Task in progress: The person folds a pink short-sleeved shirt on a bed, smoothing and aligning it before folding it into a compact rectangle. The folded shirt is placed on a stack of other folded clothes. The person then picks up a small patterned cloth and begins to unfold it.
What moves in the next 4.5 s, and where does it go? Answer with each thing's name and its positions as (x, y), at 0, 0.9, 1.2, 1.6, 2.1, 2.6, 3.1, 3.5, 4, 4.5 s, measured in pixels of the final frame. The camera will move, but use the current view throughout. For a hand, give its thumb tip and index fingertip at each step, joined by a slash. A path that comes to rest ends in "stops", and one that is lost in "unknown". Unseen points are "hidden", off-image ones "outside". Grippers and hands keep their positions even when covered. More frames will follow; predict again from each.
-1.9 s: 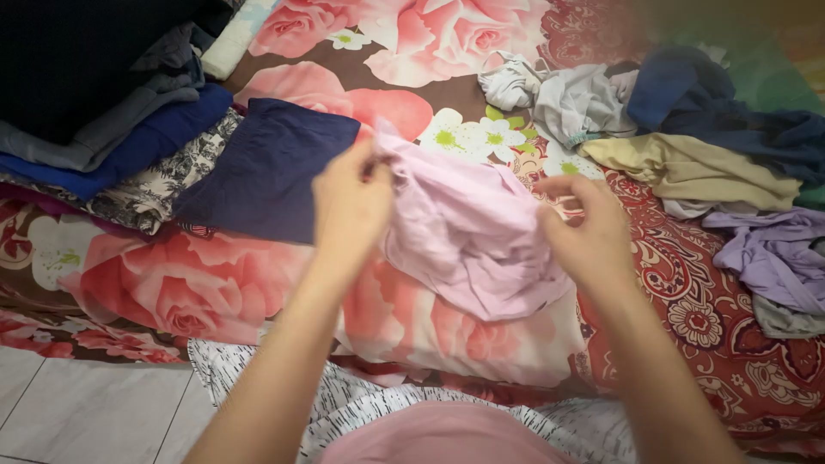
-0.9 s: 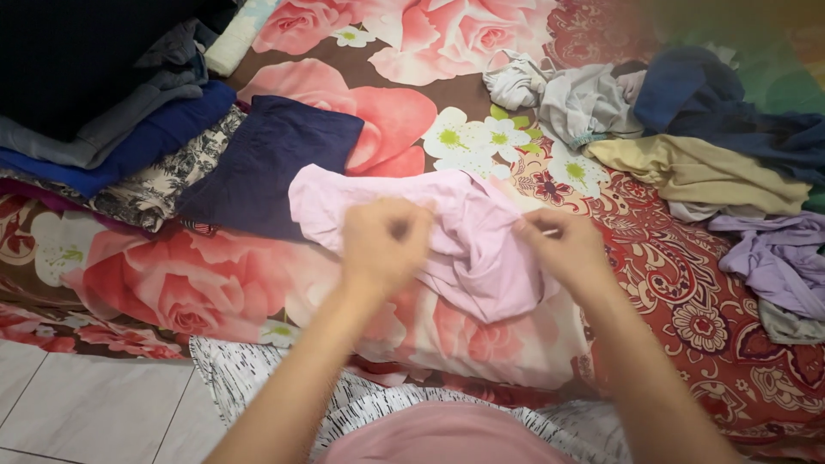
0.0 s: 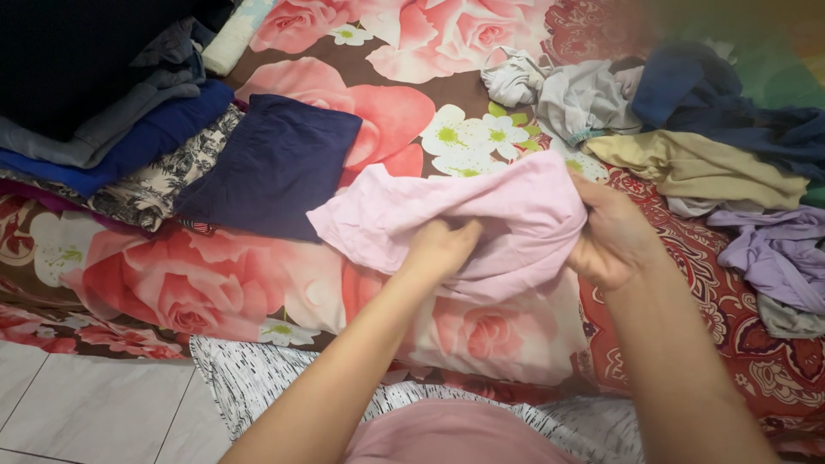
pink short-sleeved shirt: (470, 217) (490, 231) (480, 211) (458, 213) (456, 213) (452, 225) (460, 223) (469, 230) (502, 220) (501, 232)
left hand: (488, 223)/(460, 231) (474, 225)/(464, 216) (463, 201)/(452, 148) (464, 153)/(456, 140) (480, 202)/(445, 137) (488, 189)/(474, 152) (460, 164)/(495, 169) (471, 168)/(478, 160) (459, 173)/(429, 172) (426, 183)/(417, 166)
right hand: (561, 167)/(523, 161) (586, 189)/(586, 184) (583, 177)/(611, 165) (513, 202)/(496, 198) (495, 228)/(500, 187) (500, 223)/(481, 241) (530, 206)/(488, 200) (539, 201)/(526, 184) (616, 153)/(641, 146) (622, 194)/(634, 167)

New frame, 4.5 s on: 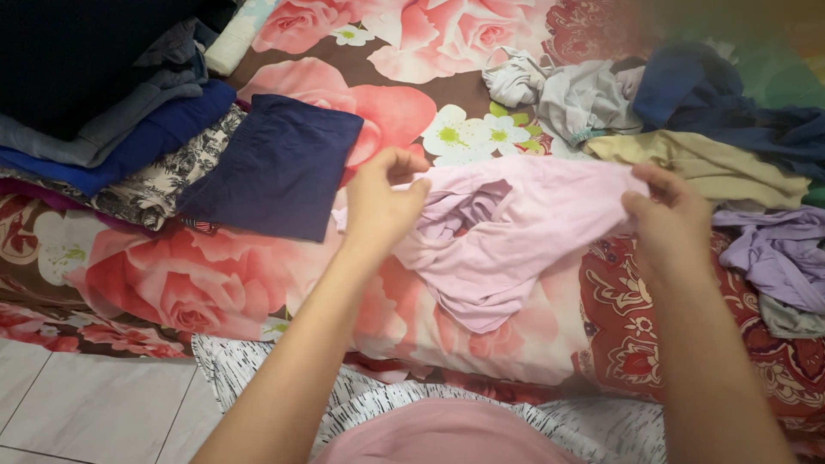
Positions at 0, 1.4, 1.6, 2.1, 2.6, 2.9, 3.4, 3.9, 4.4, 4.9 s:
pink short-sleeved shirt: (503, 232) (511, 216) (512, 206) (576, 210) (580, 225) (567, 248) (501, 246) (468, 162) (471, 163) (476, 162)
left hand: (428, 182)/(419, 166) (432, 111)/(431, 124) (428, 76)/(405, 82) (388, 96)/(364, 85) (485, 217)/(453, 162) (441, 219)/(438, 222) (348, 108)/(346, 117) (396, 195)/(403, 159) (428, 210)/(407, 206) (389, 180)/(379, 171)
right hand: (624, 194)/(635, 167) (605, 189)/(572, 178) (601, 218)/(591, 184) (727, 127)/(706, 130) (691, 151)/(672, 136) (666, 178)/(644, 179) (621, 155)/(609, 148) (572, 191)/(571, 171) (513, 220)/(513, 214) (623, 211)/(628, 202)

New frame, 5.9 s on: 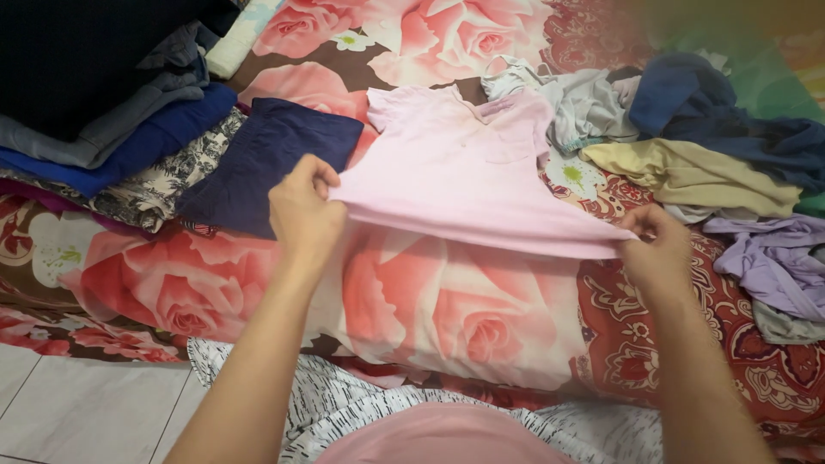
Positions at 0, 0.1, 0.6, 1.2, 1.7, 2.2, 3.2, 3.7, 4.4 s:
pink short-sleeved shirt: (467, 174) (466, 174) (472, 183) (467, 182) (444, 221) (442, 240) (443, 238) (451, 237) (456, 236)
left hand: (331, 198)/(332, 182) (333, 188)/(328, 174) (404, 216)/(384, 197) (341, 220)/(359, 212) (286, 261)/(300, 250) (344, 207)/(335, 198) (348, 192)/(337, 194) (362, 198)/(340, 197) (370, 196)/(345, 203)
right hand: (616, 238)/(618, 231) (614, 244)/(609, 228) (568, 272)/(571, 259) (615, 257)/(617, 250) (550, 343)/(535, 340) (578, 213)/(576, 216) (592, 173)/(588, 172) (604, 166)/(600, 167) (581, 201)/(621, 146)

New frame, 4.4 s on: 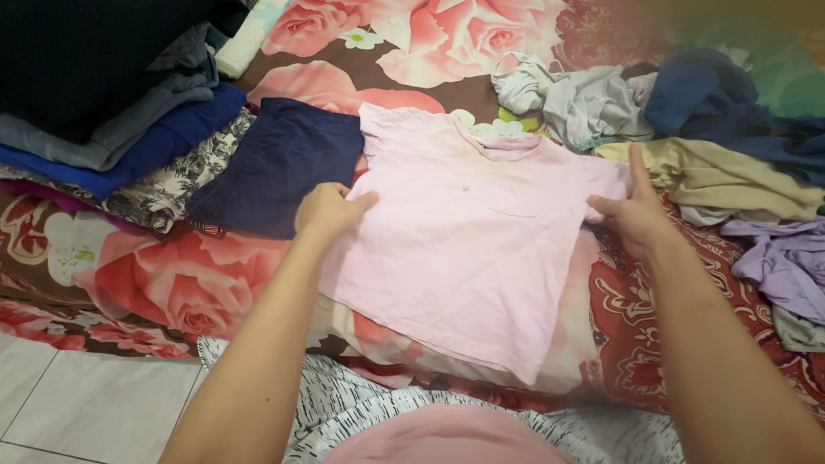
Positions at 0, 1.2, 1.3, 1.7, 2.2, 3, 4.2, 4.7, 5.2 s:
pink short-sleeved shirt: (462, 238) (466, 264) (464, 274) (460, 280) (468, 279) (463, 272) (545, 23) (503, 150) (487, 192)
left hand: (374, 198)/(350, 205) (356, 243)/(338, 248) (345, 266)/(320, 257) (390, 172)/(393, 154) (389, 178)/(382, 169) (511, 203)/(525, 167) (425, 59)/(427, 66) (389, 152)/(398, 155) (343, 223)/(363, 216)
right hand: (592, 204)/(635, 146) (572, 314)/(585, 324) (573, 328)/(597, 338) (591, 200)/(583, 194) (593, 219)/(600, 212) (536, 183)/(538, 172) (727, 41)/(700, 17) (631, 229)/(599, 202) (636, 308)/(604, 290)

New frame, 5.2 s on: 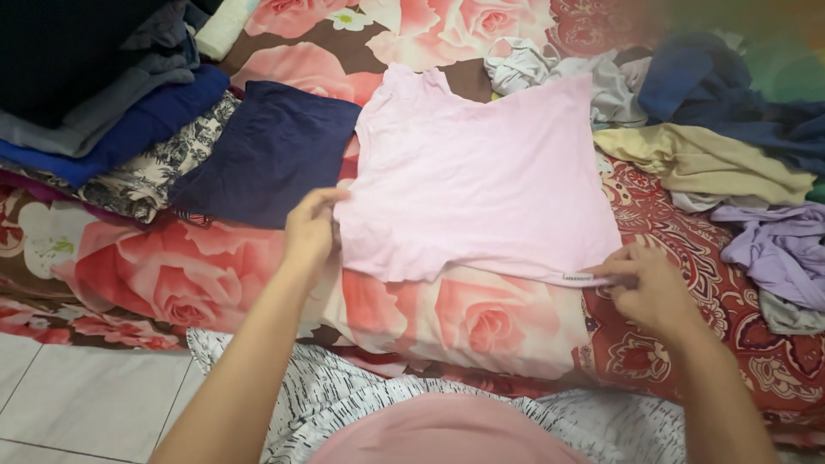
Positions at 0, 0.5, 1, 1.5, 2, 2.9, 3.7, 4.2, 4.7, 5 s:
pink short-sleeved shirt: (474, 178) (471, 185) (472, 184) (477, 190) (481, 191) (471, 202) (471, 202) (467, 204) (467, 208) (456, 235)
left hand: (330, 211)/(350, 203) (373, 255)/(371, 261) (347, 242)/(358, 251) (361, 262)/(336, 244) (413, 281)/(419, 270) (339, 203)/(330, 233) (354, 221)/(334, 180) (335, 199)/(309, 198) (339, 259)/(327, 257) (328, 300)/(318, 298)
right hand: (619, 289)/(590, 272) (606, 260)/(632, 261) (616, 253)/(619, 251) (613, 283)/(613, 275) (626, 295)/(624, 289) (593, 272)/(614, 288) (602, 265)/(612, 272) (597, 269)/(609, 280) (600, 299)/(618, 304) (591, 334)/(606, 341)

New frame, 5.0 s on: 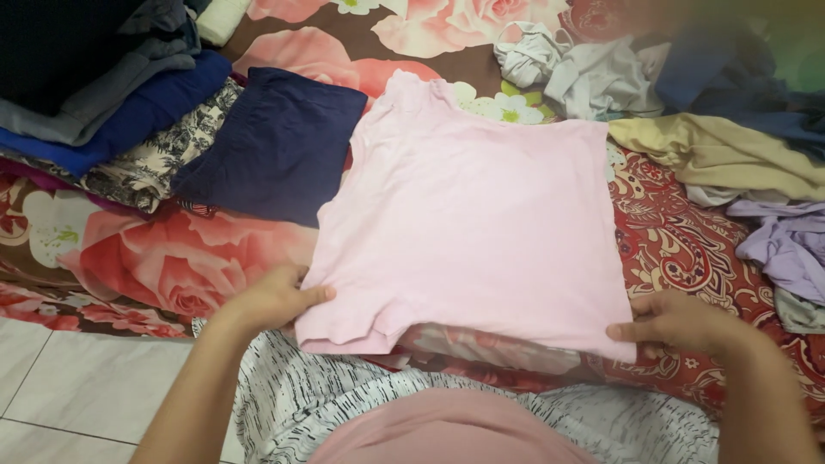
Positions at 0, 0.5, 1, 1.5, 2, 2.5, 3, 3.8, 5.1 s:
left hand: (335, 290)/(324, 287) (355, 150)/(346, 158) (393, 104)/(383, 104) (375, 78)/(377, 78) (396, 75)/(393, 78) (383, 89)/(380, 67) (442, 139)/(448, 116) (420, 146)/(413, 116) (347, 137)/(345, 131)
right hand: (603, 331)/(618, 338) (617, 206)/(631, 221) (596, 136)/(606, 143) (600, 140)/(603, 139) (596, 138)/(587, 144) (607, 130)/(596, 135) (520, 154)/(522, 137) (540, 161)/(562, 135) (537, 209)/(534, 197)

